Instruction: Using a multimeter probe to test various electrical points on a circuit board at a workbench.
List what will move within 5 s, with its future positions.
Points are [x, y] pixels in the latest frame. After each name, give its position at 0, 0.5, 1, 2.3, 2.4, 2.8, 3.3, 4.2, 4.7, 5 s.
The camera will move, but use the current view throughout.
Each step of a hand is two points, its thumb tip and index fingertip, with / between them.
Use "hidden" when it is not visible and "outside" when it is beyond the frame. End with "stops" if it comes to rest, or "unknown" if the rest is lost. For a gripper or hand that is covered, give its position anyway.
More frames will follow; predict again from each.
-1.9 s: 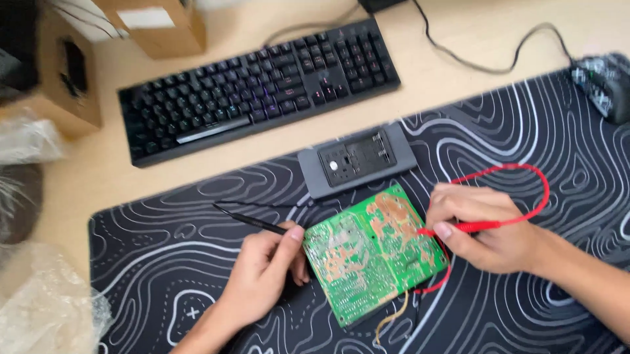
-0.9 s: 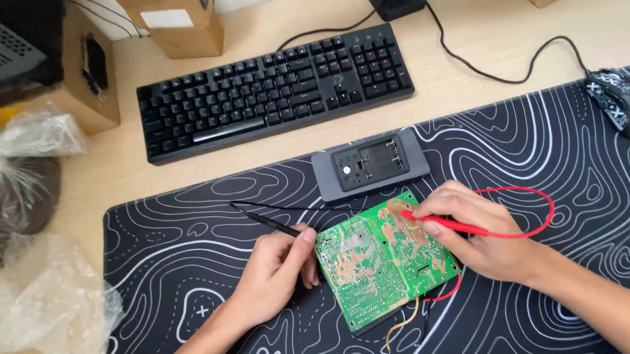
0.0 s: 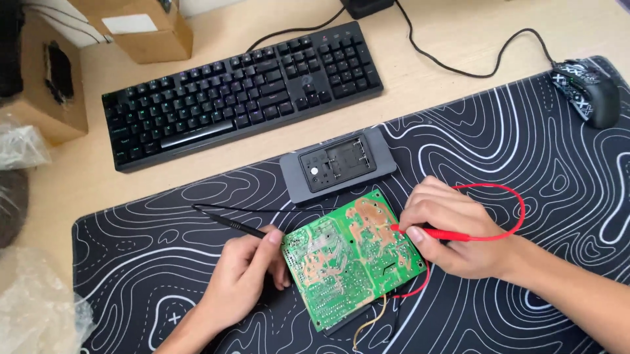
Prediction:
red multimeter probe: [433, 233] [423, 236] [412, 227] [432, 231] [427, 236] [412, 231] [431, 214] [412, 231] [430, 218] [435, 226]
right hand: [409, 232]/[403, 234] [399, 238]/[391, 237] [392, 228]/[383, 225] [409, 229]/[402, 236] [406, 233]/[397, 236] [392, 233]/[380, 229] [410, 211]/[403, 215] [393, 231]/[383, 228] [408, 214]/[401, 218] [413, 219]/[410, 230]

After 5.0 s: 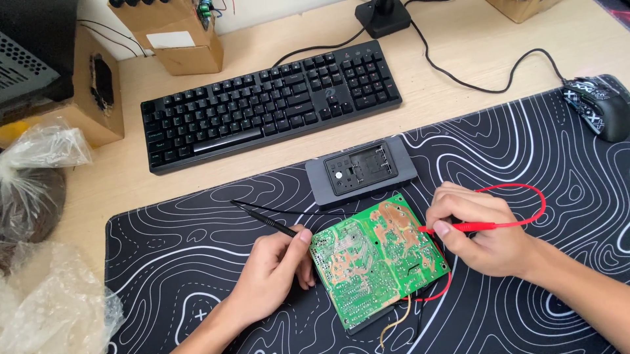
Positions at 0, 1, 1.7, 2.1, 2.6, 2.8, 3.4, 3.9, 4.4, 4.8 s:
red multimeter probe: [459, 227] [437, 222] [457, 232] [434, 230] [455, 223] [458, 234] [432, 229] [456, 230] [431, 227] [452, 226]
right hand: [437, 220]/[433, 232] [418, 221]/[409, 217] [432, 229]/[428, 236] [416, 232]/[405, 227] [433, 217]/[427, 225] [432, 227]/[429, 237] [414, 231]/[404, 225] [430, 225]/[427, 230] [414, 228]/[404, 222] [430, 222]/[425, 226]

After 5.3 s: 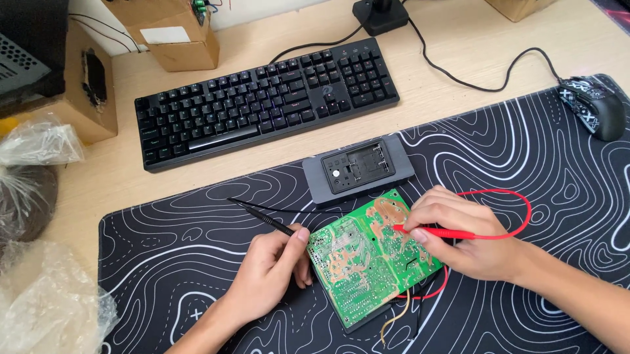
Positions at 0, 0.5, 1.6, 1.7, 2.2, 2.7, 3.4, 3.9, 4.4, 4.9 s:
red multimeter probe: [436, 232] [440, 216] [454, 241] [450, 243] [439, 245] [422, 235] [434, 230] [451, 232] [457, 239] [453, 244]
right hand: [415, 233]/[406, 231] [421, 214]/[412, 212] [430, 239]/[424, 244] [427, 241]/[420, 245] [415, 248]/[406, 244] [407, 241]/[395, 229] [415, 231]/[406, 224] [427, 225]/[422, 230] [434, 233]/[429, 241] [430, 239]/[424, 246]

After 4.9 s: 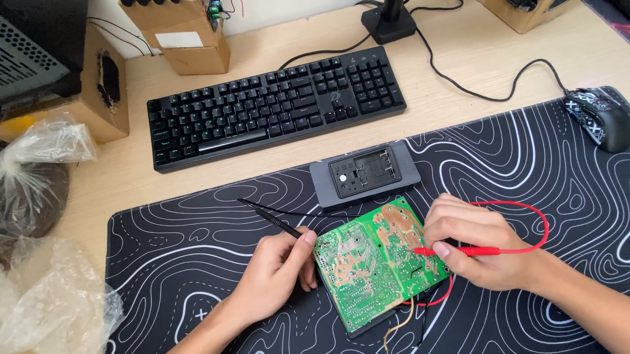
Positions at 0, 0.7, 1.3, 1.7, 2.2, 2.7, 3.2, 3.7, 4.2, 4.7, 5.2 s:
red multimeter probe: [460, 251] [443, 246] [441, 248] [437, 244] [456, 238] [463, 249] [456, 273] [446, 299] [465, 244] [461, 264] [456, 252]
green circuit board: [380, 264] [380, 264] [380, 264] [380, 264] [380, 264] [380, 264] [375, 263] [374, 264] [376, 261] [377, 282] [378, 282]
right hand: [436, 245]/[430, 252] [422, 243]/[414, 243] [420, 249]/[411, 246] [418, 244]/[409, 241] [435, 230]/[428, 236] [439, 242]/[434, 254] [429, 268]/[428, 284] [422, 294]/[420, 304] [436, 237]/[435, 256] [435, 259]/[432, 274] [432, 246]/[424, 255]

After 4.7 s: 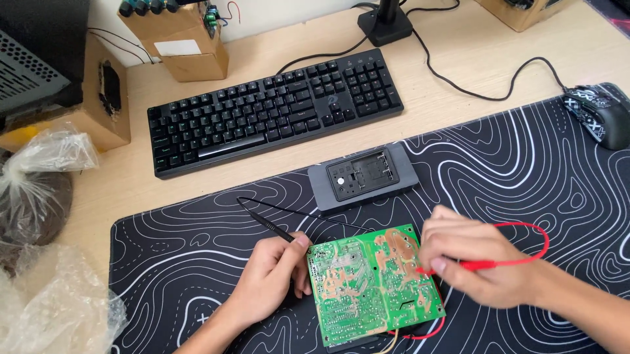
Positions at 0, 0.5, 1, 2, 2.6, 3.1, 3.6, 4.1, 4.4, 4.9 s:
red multimeter probe: [459, 266] [453, 254] [454, 271] [448, 283] [434, 268] [439, 257] [451, 257] [455, 262] [455, 265] [457, 270]
right hand: [432, 261]/[430, 277] [430, 249]/[422, 258] [429, 267]/[425, 279] [424, 283]/[416, 292] [414, 271]/[397, 264] [415, 262]/[394, 251] [423, 259]/[402, 254] [428, 261]/[409, 262] [430, 262]/[409, 265] [429, 266]/[407, 275]

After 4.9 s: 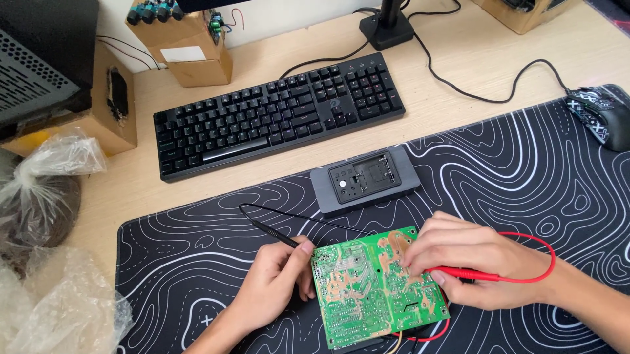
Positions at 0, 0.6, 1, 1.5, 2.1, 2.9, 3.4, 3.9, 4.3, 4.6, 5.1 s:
red multimeter probe: [459, 272] [448, 280] [450, 280] [451, 279] [450, 281] [452, 284] [447, 281] [450, 280] [452, 277] [457, 283] [445, 286]
right hand: [430, 269]/[409, 278] [424, 279]/[403, 279] [425, 274]/[403, 279] [430, 272]/[406, 281] [426, 278]/[404, 280] [425, 282]/[407, 285] [422, 282]/[403, 281] [425, 277]/[405, 279] [428, 271]/[407, 278] [430, 276]/[411, 286] [423, 290]/[402, 291]

